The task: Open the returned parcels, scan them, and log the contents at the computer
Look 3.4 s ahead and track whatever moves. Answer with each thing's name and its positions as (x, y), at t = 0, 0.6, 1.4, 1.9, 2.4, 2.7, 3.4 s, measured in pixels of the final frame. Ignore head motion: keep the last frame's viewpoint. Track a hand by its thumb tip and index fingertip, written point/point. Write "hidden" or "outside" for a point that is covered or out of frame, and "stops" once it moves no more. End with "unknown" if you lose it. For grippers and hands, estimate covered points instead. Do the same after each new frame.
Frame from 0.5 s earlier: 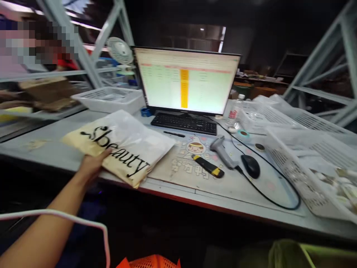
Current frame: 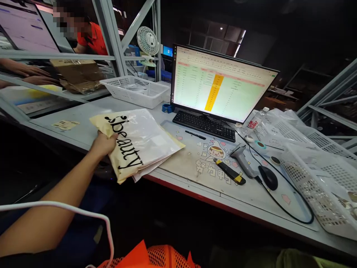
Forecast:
cream and white garment pouch: (154, 146) (165, 157) (170, 164) stops
cream and white garment pouch: (156, 152) (124, 132) (124, 132) (129, 133) (126, 126) (176, 170) (179, 170)
gray handheld barcode scanner: (243, 160) (242, 156) (216, 174) (219, 161) (242, 164) (251, 169) (188, 140)

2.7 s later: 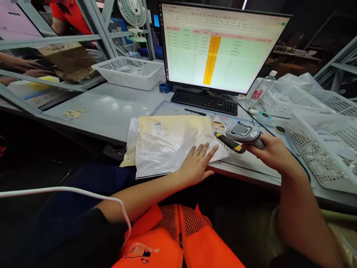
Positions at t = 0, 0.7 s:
gray handheld barcode scanner: (247, 136) (181, 111)
left hand: (211, 172)/(215, 147) (198, 163)/(193, 143)
right hand: (244, 145)/(246, 145) (183, 122)/(191, 123)

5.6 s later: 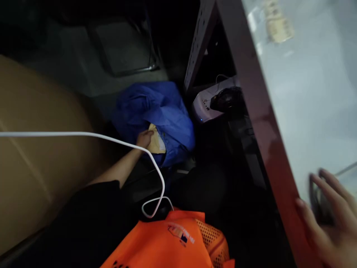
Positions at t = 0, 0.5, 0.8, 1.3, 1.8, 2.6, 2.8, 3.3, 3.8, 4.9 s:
yellow padded mailer with shipping label: (156, 140) (196, 166) (238, 194) outside outside outside outside outside outside outside
right hand: (295, 200)/(316, 176) outside outside outside unknown

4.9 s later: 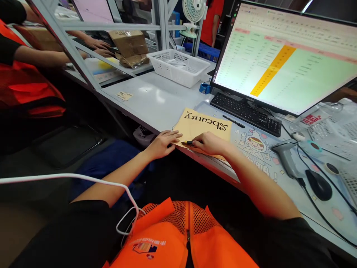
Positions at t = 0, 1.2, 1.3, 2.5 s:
yellow padded mailer with shipping label: (203, 132) (204, 134) (204, 137) (202, 151)
black and yellow utility knife: (191, 143) (271, 169) stops
left hand: (174, 143)/(180, 142) (207, 138)/(202, 141) (210, 138)/(204, 142) (227, 173)/(230, 172)
right hand: (195, 143)/(195, 149) (214, 152)/(211, 157) (213, 146)/(209, 153) (214, 159)/(213, 159)

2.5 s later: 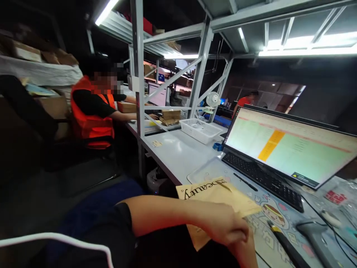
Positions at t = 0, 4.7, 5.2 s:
left hand: (241, 236)/(245, 238) (243, 230)/(245, 214) (243, 231)/(245, 214)

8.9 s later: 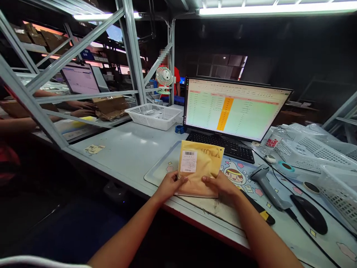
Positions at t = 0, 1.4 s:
small yellow product pouch: (199, 169) (207, 165)

